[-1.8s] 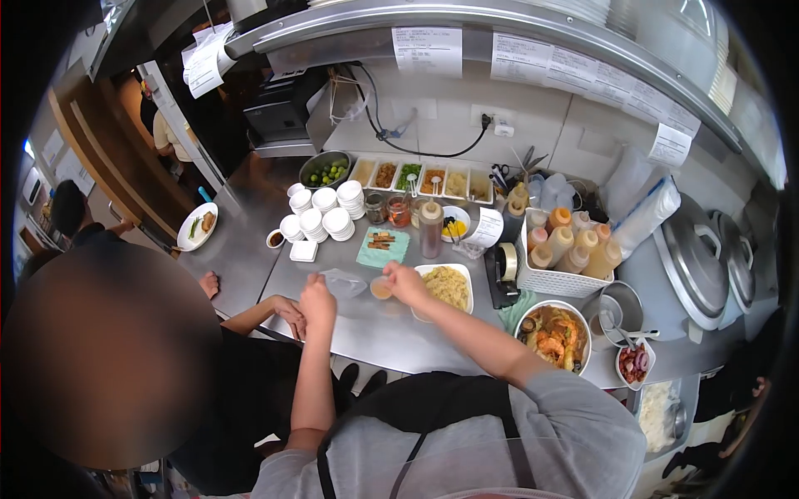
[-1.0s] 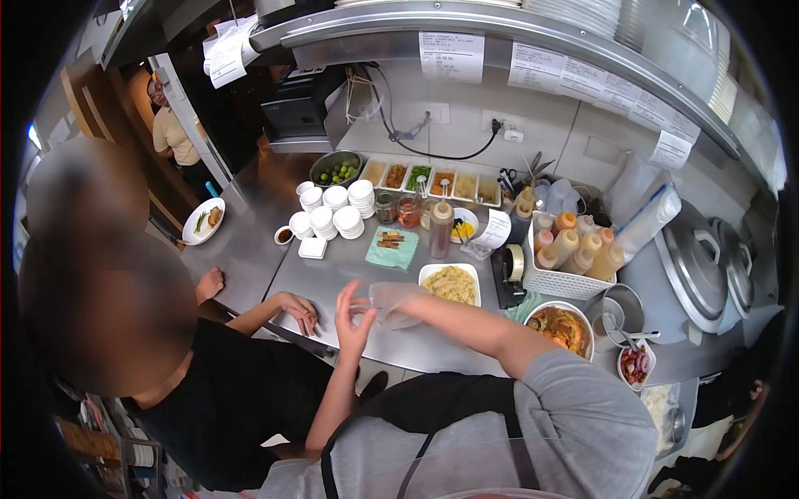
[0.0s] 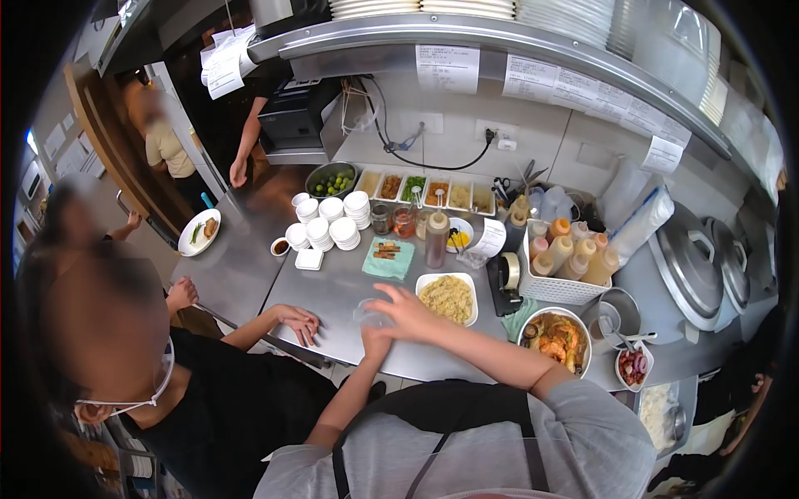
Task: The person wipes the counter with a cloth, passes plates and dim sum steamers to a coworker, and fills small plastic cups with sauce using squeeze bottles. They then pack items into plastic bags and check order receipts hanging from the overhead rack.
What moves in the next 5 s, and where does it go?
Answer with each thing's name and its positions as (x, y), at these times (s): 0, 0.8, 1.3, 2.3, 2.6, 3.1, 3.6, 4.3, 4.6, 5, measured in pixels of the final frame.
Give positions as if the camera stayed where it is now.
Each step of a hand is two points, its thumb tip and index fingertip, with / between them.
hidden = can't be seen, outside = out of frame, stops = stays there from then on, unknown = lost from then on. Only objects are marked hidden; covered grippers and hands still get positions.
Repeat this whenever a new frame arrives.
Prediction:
clear plastic bag: (372, 313) (387, 322) (444, 269) (412, 237) (402, 229) (342, 242) (228, 252) hidden hidden hidden
small plastic cup of sauce: (398, 321) (423, 297) (441, 281) (414, 246) (407, 237) (347, 246) (237, 259) hidden hidden hidden
left hand: (394, 328)/(388, 321) (375, 322)/(373, 313) (435, 263)/(436, 261) (409, 230)/(408, 220) (398, 212)/(399, 211) (336, 231)/(342, 230) (223, 256)/(216, 257) (397, 223)/(395, 220) (471, 249)/(471, 245) (487, 497)/outside
right hand: (381, 314)/(379, 311) (416, 333)/(421, 327) (424, 282)/(421, 276) (426, 240)/(420, 230) (407, 211)/(404, 207) (403, 189)/(400, 181) (424, 242)/(422, 234) (485, 291)/(485, 281) (559, 289)/(562, 278) (585, 265)/(589, 252)

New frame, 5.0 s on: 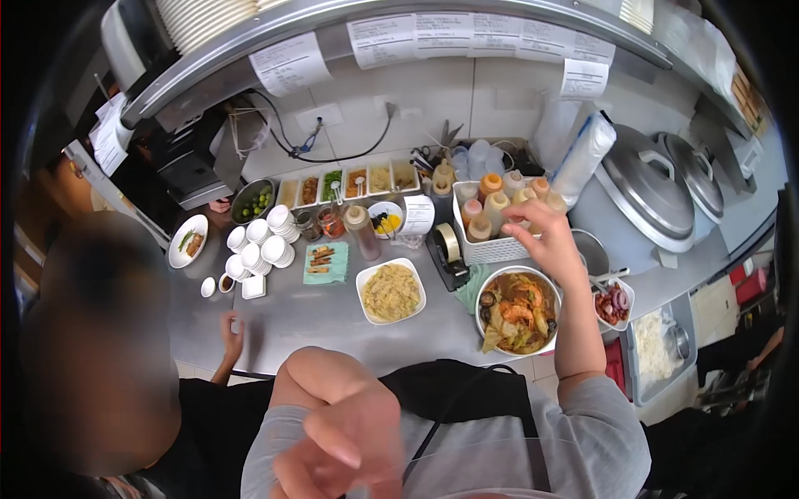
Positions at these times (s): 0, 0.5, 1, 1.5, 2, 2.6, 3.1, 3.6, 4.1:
paper order receipt: (291, 65) (291, 65) (291, 65) (291, 65) (291, 65) (291, 65) (200, 127) (190, 122) (190, 122)
left hand: outside outside (347, 66)/(343, 61) (361, 54)/(365, 52) (345, 56)/(353, 53) (263, 86)/(254, 87) (188, 144)/(179, 124) (169, 150)/(164, 146) (167, 150)/(171, 143)
right hand: (510, 230)/(512, 214) (485, 220)/(486, 201) (446, 14)/outside (441, 21)/outside (442, 22)/outside (441, 19)/outside stops

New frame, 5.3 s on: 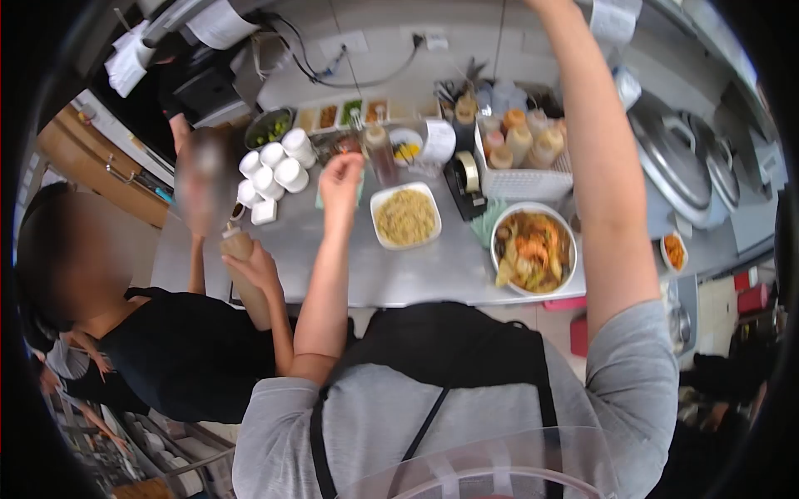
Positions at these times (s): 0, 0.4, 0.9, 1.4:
crumpled green cloth: (486, 225) (486, 225) (484, 223) (450, 249)
left hand: (353, 162)/(356, 161) (385, 243)/(386, 237) (375, 242)/(377, 233) (440, 280)/(442, 280)
right hand: outside (479, 202)/(482, 198) (461, 233)/(464, 234) (460, 228)/(457, 219)

